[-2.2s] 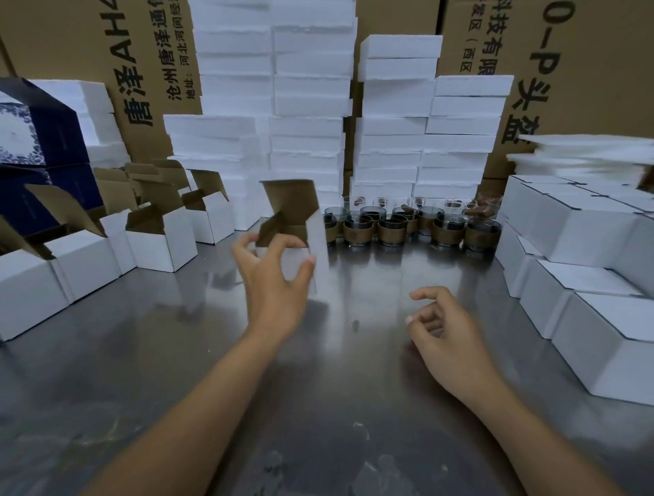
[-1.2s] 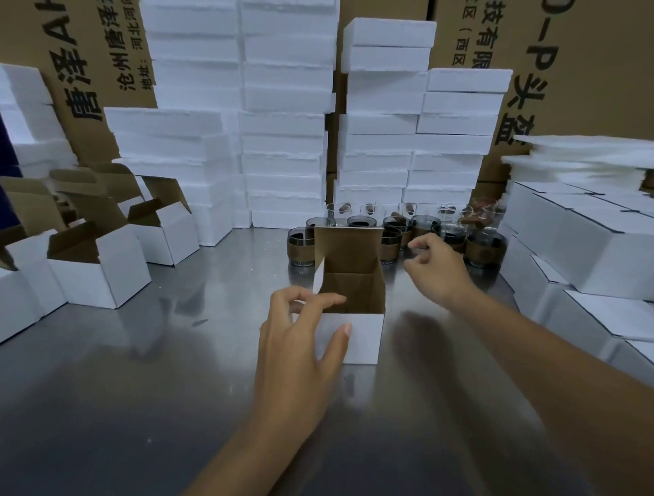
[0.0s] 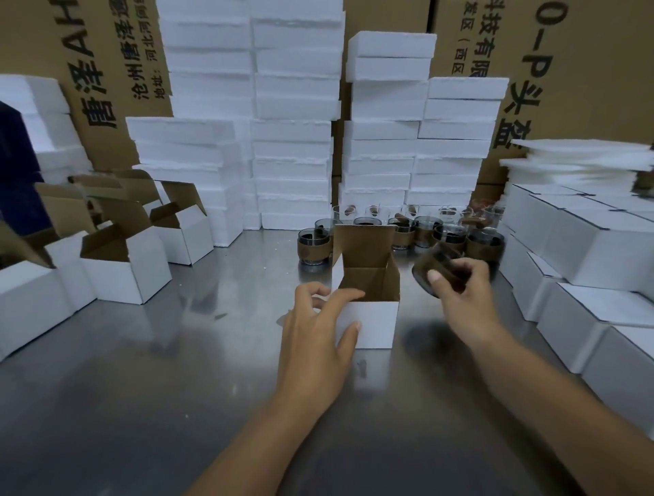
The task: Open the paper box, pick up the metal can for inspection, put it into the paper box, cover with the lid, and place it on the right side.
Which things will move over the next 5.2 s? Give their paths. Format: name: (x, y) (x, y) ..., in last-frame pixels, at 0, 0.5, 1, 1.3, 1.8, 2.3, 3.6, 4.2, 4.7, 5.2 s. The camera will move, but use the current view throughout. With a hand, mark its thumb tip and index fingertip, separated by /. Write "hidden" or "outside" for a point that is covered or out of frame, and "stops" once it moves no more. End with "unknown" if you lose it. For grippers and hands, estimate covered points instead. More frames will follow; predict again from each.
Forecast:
dark round can with brown sleeve: (439, 270) (430, 302) (390, 355) (403, 345) (409, 342) (410, 343) (403, 349) (407, 369) (411, 371) (412, 346)
left hand: (361, 320)/(362, 291) (338, 308)/(343, 297) (379, 340)/(373, 321) (370, 335)/(372, 317) (386, 345)/(371, 316) (377, 348)/(368, 318) (376, 350)/(376, 310) (387, 347)/(391, 331) (383, 340)/(390, 324) (371, 333)/(377, 314)
right hand: (430, 269)/(446, 260) (448, 309)/(428, 278) (386, 343)/(383, 319) (412, 336)/(385, 324) (423, 310)/(391, 320) (413, 331)/(413, 306) (366, 375)/(408, 319) (409, 331)/(378, 332) (419, 322)/(385, 335) (411, 353)/(420, 299)

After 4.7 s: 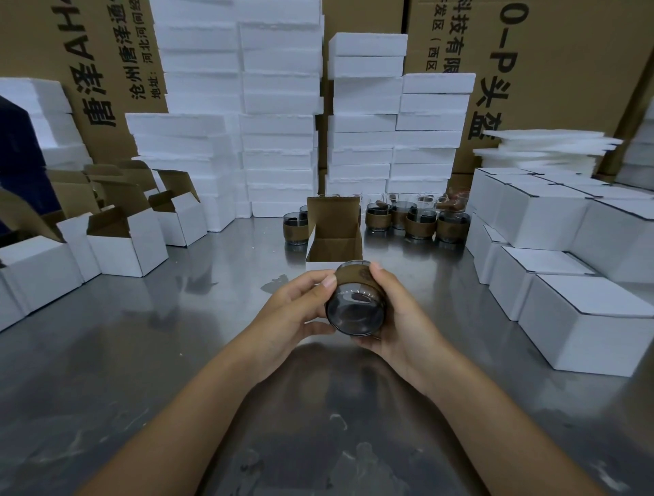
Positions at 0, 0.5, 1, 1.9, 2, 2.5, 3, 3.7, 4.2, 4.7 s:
small white paper box: (334, 255) (334, 255) (334, 255) (352, 293) (361, 300) (368, 303) (370, 306) (368, 302) (370, 304) (366, 307)
dark round can with brown sleeve: (357, 299) (360, 283) (355, 278) (373, 260) (374, 259) (379, 256) (376, 260) (371, 290) stops
left hand: (336, 278)/(350, 276) (332, 280)/(341, 270) (306, 271)/(314, 251) (338, 283)/(340, 284) (345, 286)/(346, 290) (346, 294)/(347, 297) (357, 301)/(350, 301) (355, 303)/(348, 268) (358, 292)/(369, 285) (367, 299)/(368, 296)
right hand: (366, 264)/(340, 277) (355, 284)/(372, 251) (347, 286)/(371, 248) (362, 270)/(391, 226) (363, 266)/(392, 221) (360, 267)/(408, 212) (360, 279)/(372, 271) (385, 263)/(370, 255) (393, 269)/(380, 269) (385, 269)/(380, 254)

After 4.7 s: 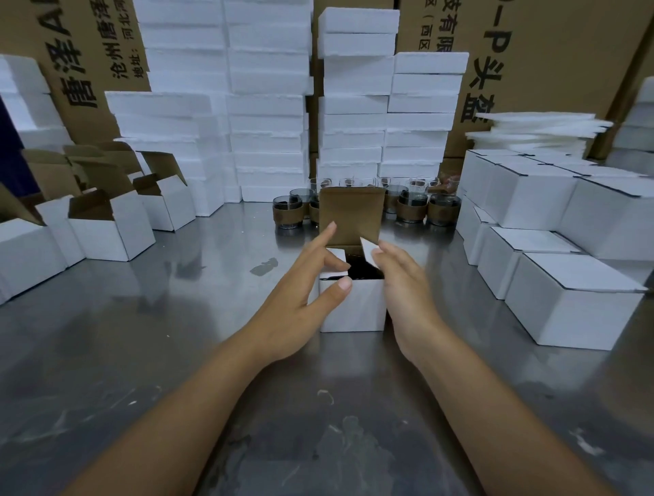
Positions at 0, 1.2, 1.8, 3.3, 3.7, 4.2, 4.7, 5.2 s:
small white paper box: (354, 284) (349, 294) (349, 295) (344, 280) (374, 275) (539, 201) (546, 213) (555, 215)
left hand: (354, 277)/(356, 274) (333, 260)/(344, 252) (318, 249)/(315, 239) (322, 258)/(315, 235) (304, 249)/(306, 240) (305, 258)/(315, 249) stops
right hand: (374, 249)/(370, 235) (364, 258)/(358, 249) (360, 229)/(352, 248) (311, 300)/(342, 252) (355, 281)/(375, 239) (518, 198)/(555, 164) (520, 207)/(568, 181) (528, 205)/(578, 182)

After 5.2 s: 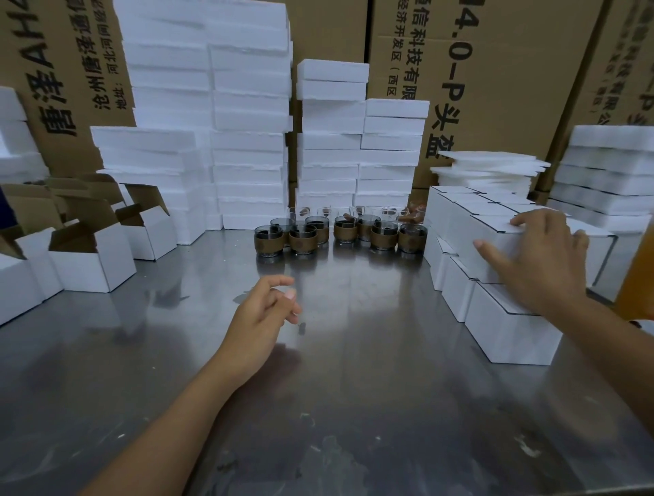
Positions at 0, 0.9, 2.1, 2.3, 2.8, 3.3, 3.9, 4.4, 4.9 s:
small white paper box: (92, 256) (92, 256) (93, 255) (109, 254) (253, 226) (327, 278) (334, 278) stops
left hand: (290, 289)/(298, 283) (294, 290)/(300, 284) (108, 256)/(87, 243) (122, 253)/(109, 244) (275, 252)/(266, 245) (351, 290)/(342, 284) (318, 272)/(304, 260) (303, 254)/(308, 254) (264, 245)/(261, 223)
right hand: (478, 241)/(516, 222) (462, 217)/(473, 193) (348, 308)/(342, 308) (349, 308)/(343, 309) (346, 303)/(342, 305) (328, 307)/(351, 252) (334, 300)/(354, 258) (341, 301)/(361, 260) (332, 306)/(358, 253)

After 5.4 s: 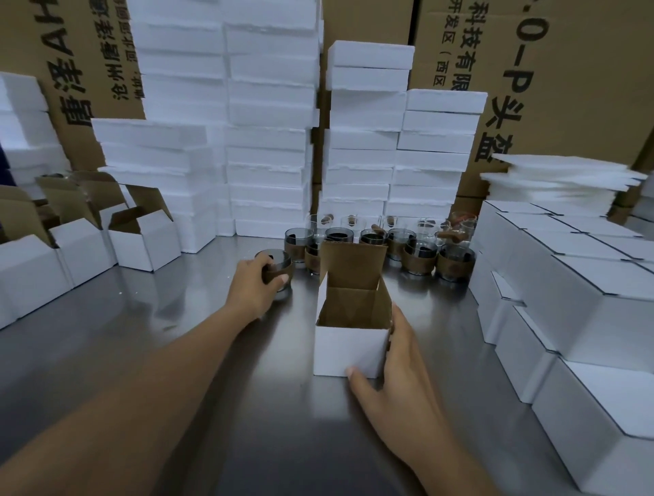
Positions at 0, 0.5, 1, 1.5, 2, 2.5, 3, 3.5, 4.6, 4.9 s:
small white paper box: (353, 328) (353, 343) (339, 420) stops
dark round can with brown sleeve: (274, 270) (256, 335) outside (327, 487) (326, 470) (341, 449) (340, 449) (326, 474) (324, 491) (337, 487)
left hand: (285, 273)/(275, 272) (284, 300)/(267, 314) (337, 377)/(303, 314) (319, 356)/(332, 323) (315, 354)/(328, 322) (319, 368)/(323, 331) (309, 341)/(329, 323) (296, 324)/(331, 319) (301, 349)/(316, 316) (310, 353)/(327, 330)
right hand: (347, 361)/(388, 292) (345, 363)/(386, 296) (284, 430)/(338, 315) (341, 369)/(341, 328) (343, 352)/(354, 334) (379, 327)/(337, 339) (337, 366)/(345, 329) (302, 390)/(352, 326) (303, 394)/(364, 310) (337, 349)/(355, 321)

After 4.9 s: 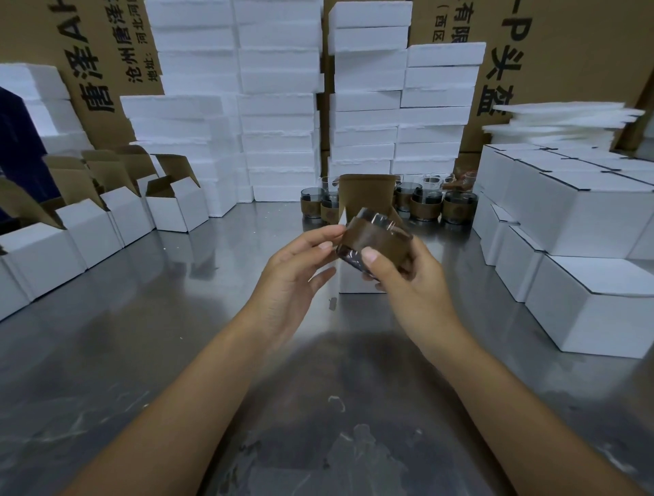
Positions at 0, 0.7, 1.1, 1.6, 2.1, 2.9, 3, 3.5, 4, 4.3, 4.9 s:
small white paper box: (369, 245) (369, 245) (369, 245) (369, 254) (368, 260) (378, 276) (377, 276) (378, 278) (380, 277) (374, 278) (366, 289)
dark round can with brown sleeve: (374, 243) (387, 242) (394, 242) (406, 238) (395, 233) (383, 235) (381, 242) (373, 258) (371, 269) stops
left hand: (339, 249)/(352, 232) (337, 249)/(359, 234) (341, 248)/(352, 212) (350, 274)/(365, 249) (353, 263)/(353, 245) (371, 274)/(351, 274) (371, 278)/(352, 276) (372, 282)/(354, 277) (346, 242)/(336, 210) (340, 239)/(334, 222) (354, 261)/(348, 221)
right hand: (359, 250)/(372, 229) (403, 222)/(367, 236) (396, 227)/(373, 230) (366, 246)/(414, 213) (359, 252)/(403, 204) (361, 261)/(377, 236) (368, 256)/(380, 237) (373, 258)/(376, 263) (432, 227)/(422, 210) (405, 238)/(394, 233) (397, 237)/(375, 236)

